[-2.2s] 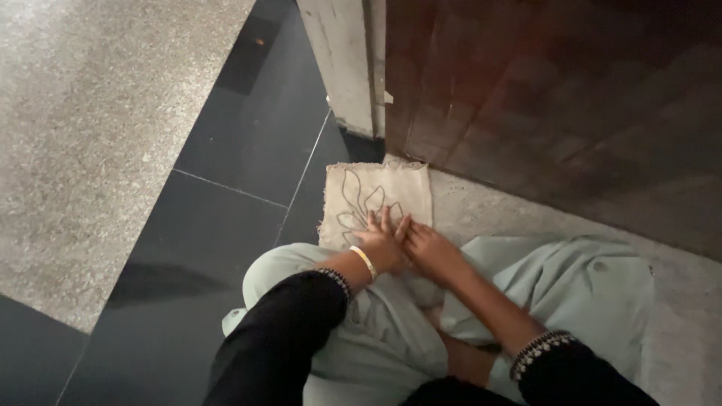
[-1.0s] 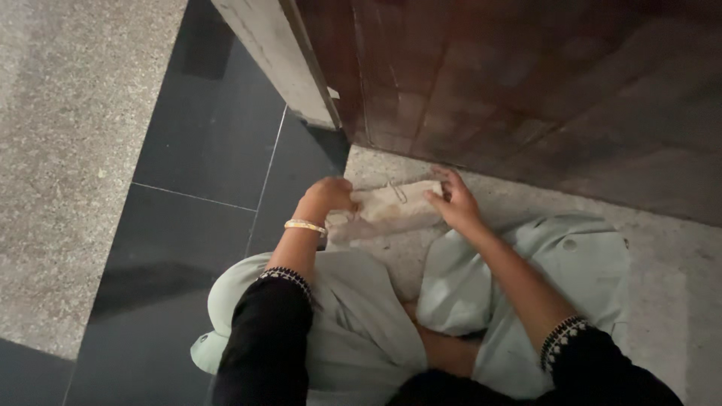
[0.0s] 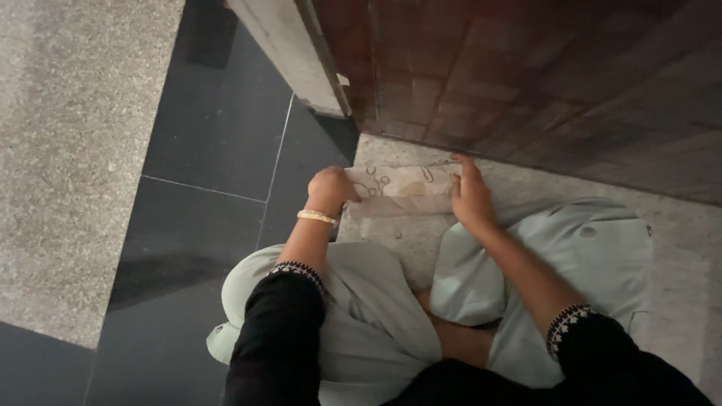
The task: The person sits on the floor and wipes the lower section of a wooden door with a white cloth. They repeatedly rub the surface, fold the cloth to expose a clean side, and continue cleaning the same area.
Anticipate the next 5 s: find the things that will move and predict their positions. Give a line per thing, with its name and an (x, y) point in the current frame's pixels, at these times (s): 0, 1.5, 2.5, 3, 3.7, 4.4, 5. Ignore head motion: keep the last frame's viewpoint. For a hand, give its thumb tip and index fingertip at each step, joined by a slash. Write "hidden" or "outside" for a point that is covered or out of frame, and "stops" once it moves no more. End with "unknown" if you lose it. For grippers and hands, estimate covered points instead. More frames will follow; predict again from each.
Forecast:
left hand: (354, 195)/(340, 183) (410, 212)/(405, 196) (361, 186)/(340, 171) (347, 201)/(338, 207) (386, 219)/(375, 192) (412, 246)/(425, 179) (416, 242)/(431, 192)
right hand: (455, 176)/(456, 156) (429, 221)/(421, 192) (443, 183)/(459, 163) (443, 190)/(463, 170) (412, 230)/(401, 193) (441, 193)/(445, 175) (460, 207)/(435, 196)

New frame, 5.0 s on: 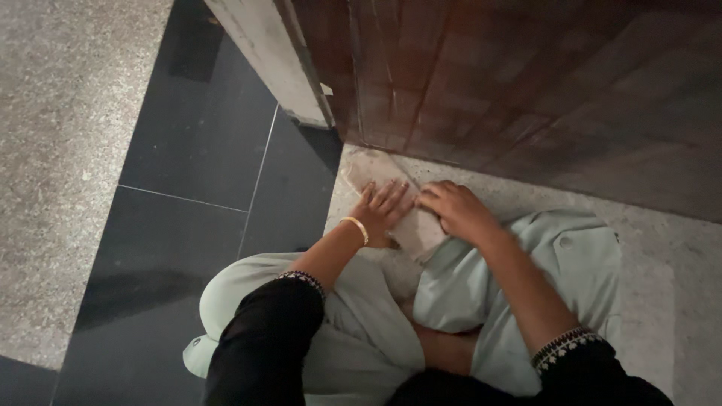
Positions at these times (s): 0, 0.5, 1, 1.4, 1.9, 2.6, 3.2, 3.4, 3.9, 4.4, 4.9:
off-white patterned cloth: (396, 205) (407, 210) (399, 217) (401, 226) (399, 218) (403, 219) (400, 201) (422, 195) (467, 175) (445, 207) (440, 213)
left hand: (398, 248)/(414, 199) (409, 274)/(420, 220) (403, 241)/(396, 230) (397, 228)/(379, 233) (384, 212)/(372, 220) (382, 213)/(373, 216) (410, 209)/(406, 200) (423, 207)/(420, 197) (406, 187)/(408, 179) (398, 192)/(437, 172) (412, 192)/(442, 167)
right hand: (442, 214)/(418, 203) (444, 223)/(436, 207) (422, 226)/(416, 214) (415, 219)/(421, 213) (412, 210)/(418, 200) (413, 204)/(416, 191) (420, 194)/(422, 188) (445, 199)/(446, 178) (482, 199)/(491, 175) (458, 229)/(468, 188) (447, 237)/(461, 187)

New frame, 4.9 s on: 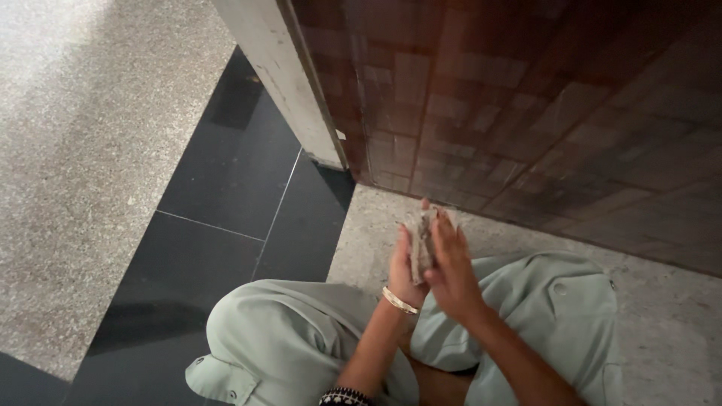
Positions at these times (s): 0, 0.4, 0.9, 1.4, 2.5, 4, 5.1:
off-white patterned cloth: (424, 244) (442, 245) (449, 272) (394, 236) (348, 228) (389, 223) (346, 9)
left hand: (400, 225)/(428, 204) (437, 246)/(455, 247) (449, 269)/(452, 267) (369, 221)/(368, 214) (308, 218)/(340, 208) (349, 212)/(339, 220) (337, 138)/(310, 99)
right hand: (428, 264)/(441, 220) (448, 237)/(450, 210) (448, 246)/(448, 231) (404, 206)/(407, 199) (348, 230)/(353, 219) (393, 217)/(392, 205) (304, 70)/outside

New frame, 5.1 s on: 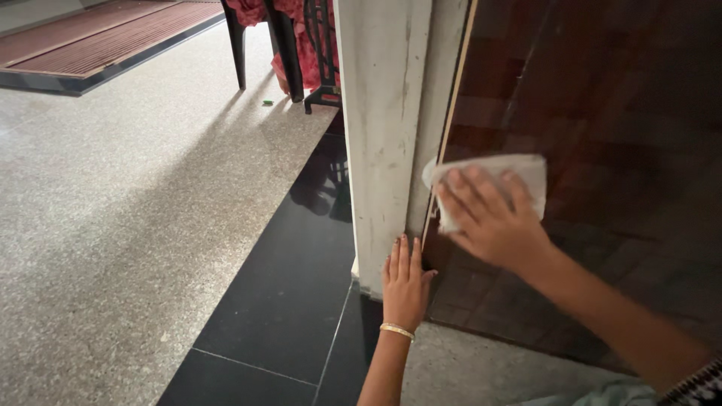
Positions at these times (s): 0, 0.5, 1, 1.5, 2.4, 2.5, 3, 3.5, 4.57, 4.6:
off-white patterned cloth: (492, 192) (523, 107) (493, 178) (548, 153) (558, 197) (540, 219) (526, 238) (520, 216) (552, 201) (552, 201)
left hand: (433, 271)/(414, 239) (433, 269)/(401, 236) (430, 267)/(383, 237) (425, 267)/(385, 238) (423, 270)/(414, 275) stops
right hand: (446, 223)/(444, 182) (482, 162)/(470, 89) (463, 212)/(445, 167) (517, 194)/(494, 144) (522, 242)/(502, 189) (516, 253)/(491, 213) (522, 257)/(482, 236) (491, 247)/(473, 203) (521, 233)/(506, 185) (521, 233)/(506, 186)

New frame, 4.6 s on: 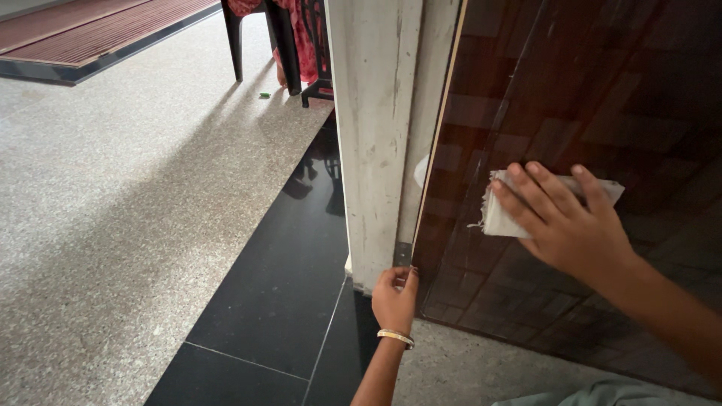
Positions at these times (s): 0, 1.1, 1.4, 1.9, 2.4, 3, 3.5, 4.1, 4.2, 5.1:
off-white patterned cloth: (546, 204) (473, 250) (529, 210) (545, 201) (561, 183) (499, 236) (550, 194) (498, 232) (497, 233) (480, 246)
right hand: (514, 236)/(500, 189) (464, 262)/(434, 242) (517, 221)/(484, 198) (505, 218)/(511, 176) (522, 209)/(531, 159) (481, 248)/(460, 221) (504, 214)/(517, 172) (480, 240)/(460, 215) (478, 242)/(457, 217) (470, 257)/(445, 231)

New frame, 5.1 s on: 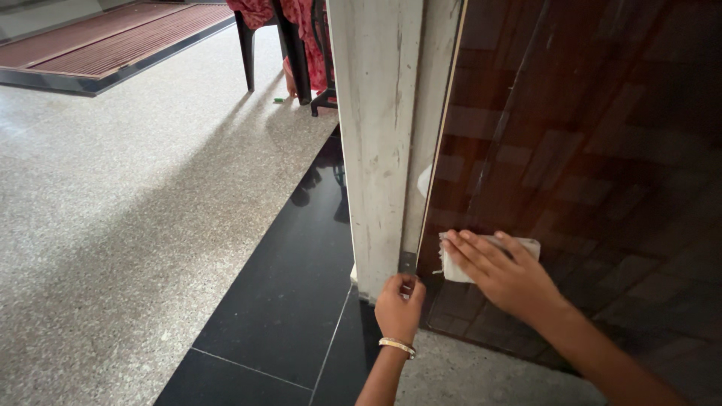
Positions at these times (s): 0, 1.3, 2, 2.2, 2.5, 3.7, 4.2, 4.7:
off-white patterned cloth: (487, 257) (501, 222) (507, 237) (484, 264) (494, 264) (498, 266) (551, 230) (540, 255)
right hand: (477, 268)/(451, 242) (481, 229)/(466, 199) (486, 241)/(469, 219) (469, 271)/(446, 249) (486, 268)/(455, 252) (482, 273)/(460, 251) (520, 241)/(506, 217) (533, 258)/(493, 243)

